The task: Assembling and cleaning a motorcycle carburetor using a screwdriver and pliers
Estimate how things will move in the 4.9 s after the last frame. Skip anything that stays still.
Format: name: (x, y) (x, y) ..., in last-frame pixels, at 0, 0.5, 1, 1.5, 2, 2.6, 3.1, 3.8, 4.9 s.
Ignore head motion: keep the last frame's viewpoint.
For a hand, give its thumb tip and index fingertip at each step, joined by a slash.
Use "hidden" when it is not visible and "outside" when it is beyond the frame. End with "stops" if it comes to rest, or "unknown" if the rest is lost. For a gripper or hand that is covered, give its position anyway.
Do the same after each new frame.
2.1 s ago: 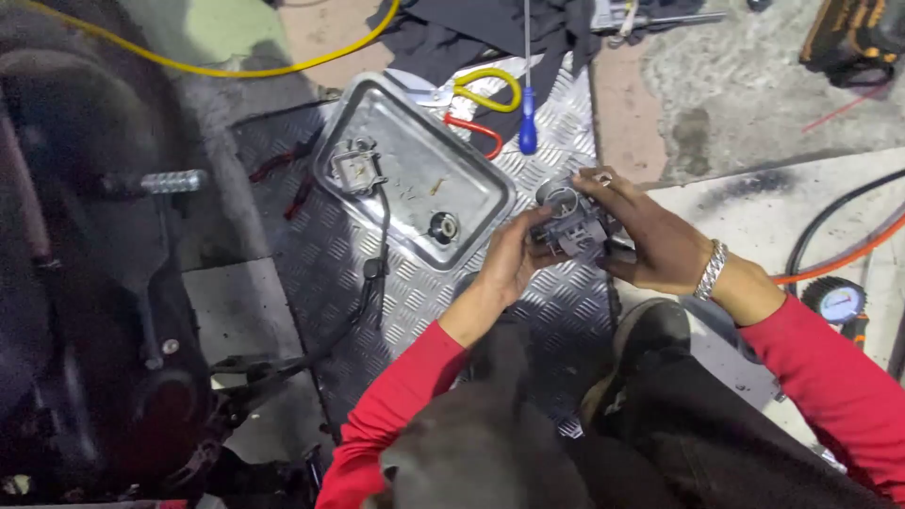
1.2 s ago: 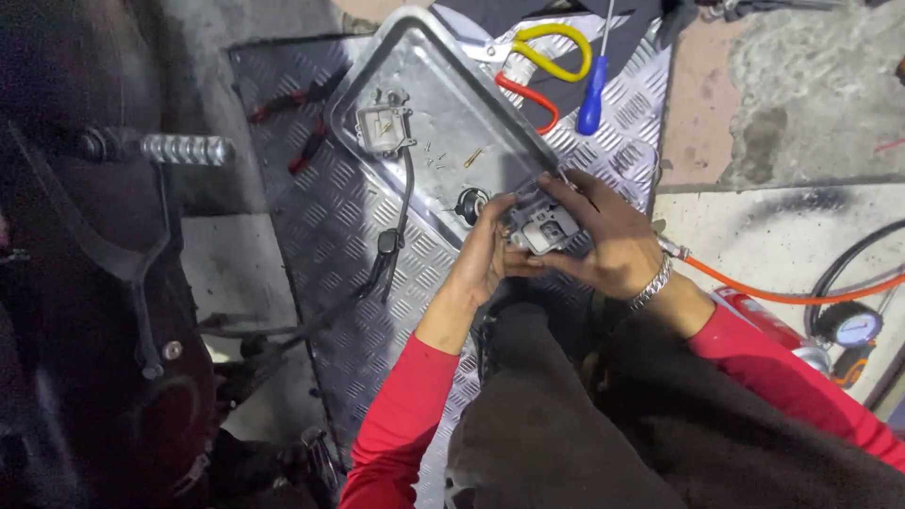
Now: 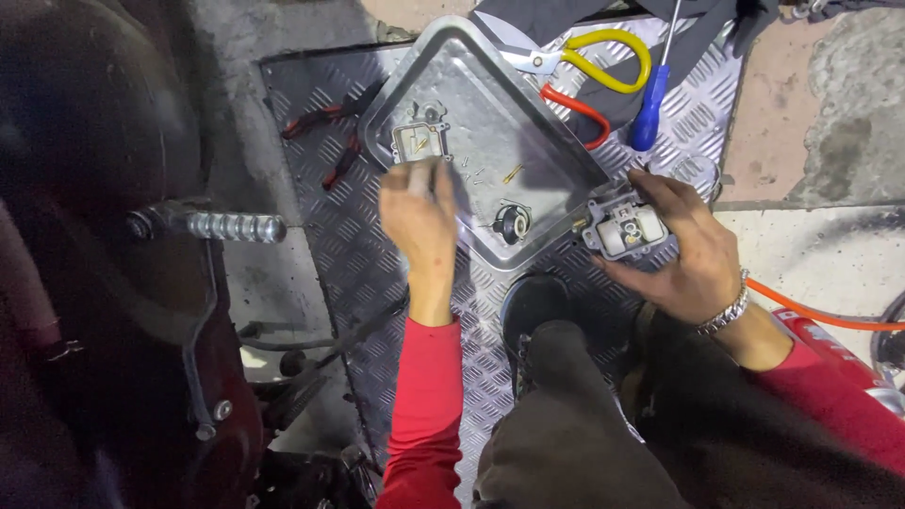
grey metal carburetor body: (624, 226) (616, 227) (615, 228) (614, 234) (613, 234) (624, 238) (630, 253) (884, 328) (748, 198)
left hand: (445, 164)/(436, 160) (422, 147)/(415, 145) (478, 188)/(474, 184) (610, 253)/(605, 246) (542, 268)/(532, 243) (538, 413)/(541, 413) (625, 288)/(639, 263) (803, 317)/(780, 237) (748, 215)/(721, 168)
right hand: (596, 259)/(638, 177) (591, 264)/(627, 177) (592, 265)/(626, 181) (595, 273)/(617, 185) (591, 273)/(625, 184) (601, 278)/(636, 185) (597, 291)/(628, 200) (899, 403)/outside outside

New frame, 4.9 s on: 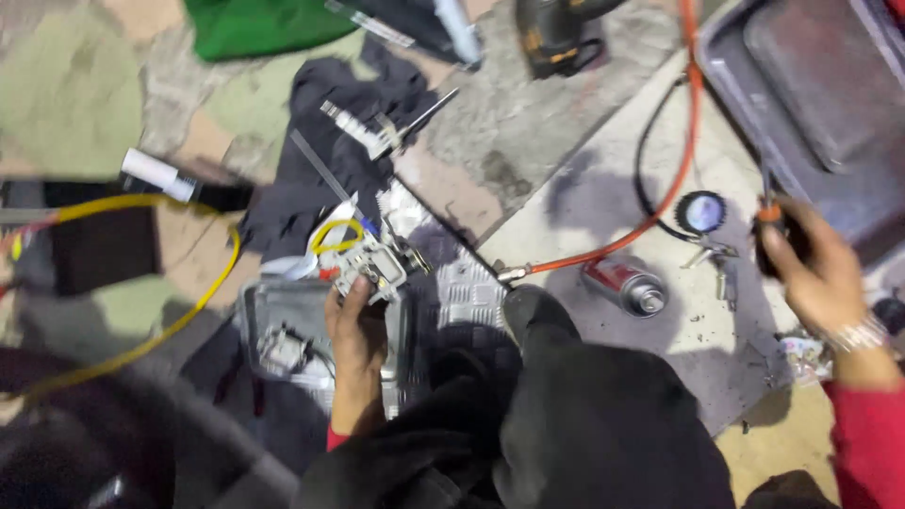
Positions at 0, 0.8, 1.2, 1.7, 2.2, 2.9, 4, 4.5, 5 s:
grey metal carburetor body: (372, 266) (337, 279) (349, 291) (325, 319) (320, 323) (323, 324) (334, 317) (360, 312) (399, 312)
orange and black screwdriver: (772, 226) (769, 439) (697, 278) (488, 317) (486, 316) (489, 318) (478, 307) (470, 332) (463, 301)
left hand: (364, 279)/(355, 262) (321, 294)/(328, 302) (348, 307)/(327, 281) (342, 332)/(297, 305) (338, 335)/(290, 306) (343, 335)/(291, 308) (358, 325)/(305, 309) (373, 320)/(336, 299) (390, 329)/(371, 292)
right hand: (768, 235)/(773, 201) (753, 414)/(741, 468) (716, 330)/(691, 262) (479, 347)/(462, 319) (479, 345)/(457, 313) (482, 346)/(460, 314) (508, 343)/(488, 305) (504, 390)/(478, 351) unknown

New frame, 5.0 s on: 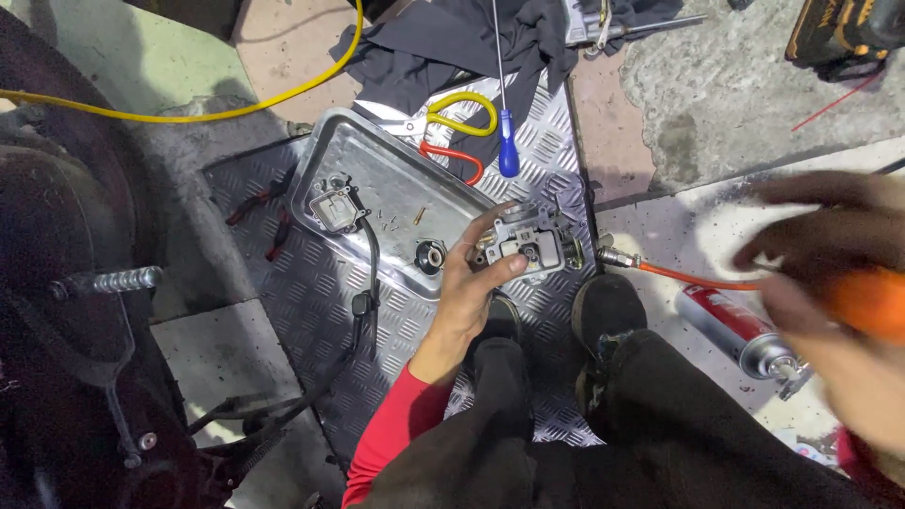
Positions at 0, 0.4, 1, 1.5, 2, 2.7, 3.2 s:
grey metal carburetor body: (530, 243) (547, 230) (470, 205) (469, 204) (473, 202) (444, 202) (428, 206)
orange and black screwdriver: (627, 273) (616, 246) (522, 250) (519, 249) (518, 244) (502, 236) (494, 229)
left hand: (520, 257)/(501, 203) (539, 253)/(519, 182) (439, 243)/(452, 231) (459, 242)/(450, 222) (462, 235)/(456, 223) (397, 227)/(415, 218) (406, 252)/(401, 244)

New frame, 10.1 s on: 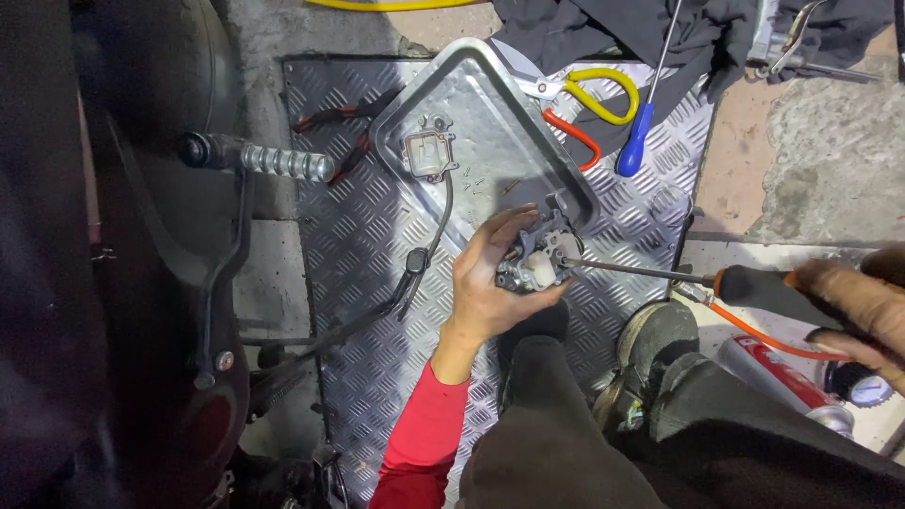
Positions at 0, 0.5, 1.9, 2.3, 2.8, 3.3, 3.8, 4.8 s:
grey metal carburetor body: (539, 252) (523, 240) (593, 253) (615, 228) (607, 214) (527, 204) stops
orange and black screwdriver: (742, 286) hidden (691, 176) (781, 123) stops
red carb cleaner spray can: (782, 382) (782, 382) (782, 382) (782, 382) (782, 382) (782, 382) (782, 382) (834, 366)
long brass jet tube: hidden hidden (504, 192) (504, 192) (497, 183) (491, 176) hidden hidden
left hand: (568, 276)/(529, 219) (555, 260)/(509, 207) (616, 279)/(582, 221) (642, 264)/(598, 196) (513, 198)/(505, 190) (494, 183)/(491, 179) (572, 157)/(564, 149) (769, 214)/(776, 206)

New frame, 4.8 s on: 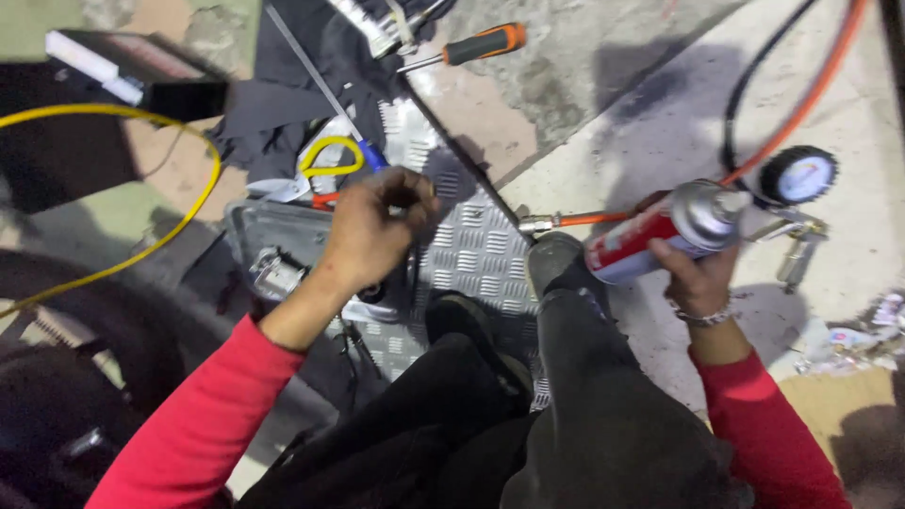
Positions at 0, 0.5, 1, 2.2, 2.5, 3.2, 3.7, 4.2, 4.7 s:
red carb cleaner spray can: (662, 233) (724, 322) (757, 300) (695, 246) (681, 255) (661, 246) (675, 227) (669, 263) (655, 243)
thin red spray straw: outside outside outside (634, 119) (627, 130) (592, 153) (657, 100) (634, 158) (620, 143)
long brass jet tube: hidden (444, 145) hidden hidden hidden hidden hidden (546, 127) (549, 104)
left hand: (430, 204)/(431, 193) (457, 166)/(472, 140) (648, 64)/(634, 62) (705, 150)/(696, 127) (701, 156)/(697, 134) (667, 157)/(663, 160) (580, 133)/(575, 112) (540, 110)/(539, 102) (536, 108)/(535, 91)
right hand: (655, 241)/(686, 202) (701, 320)/(744, 293) (769, 279)/(845, 188) (706, 220)/(686, 130) (694, 225)/(681, 138) (634, 237)/(678, 156) (649, 211)/(723, 127) (624, 260)/(710, 194) (614, 234)/(679, 177)

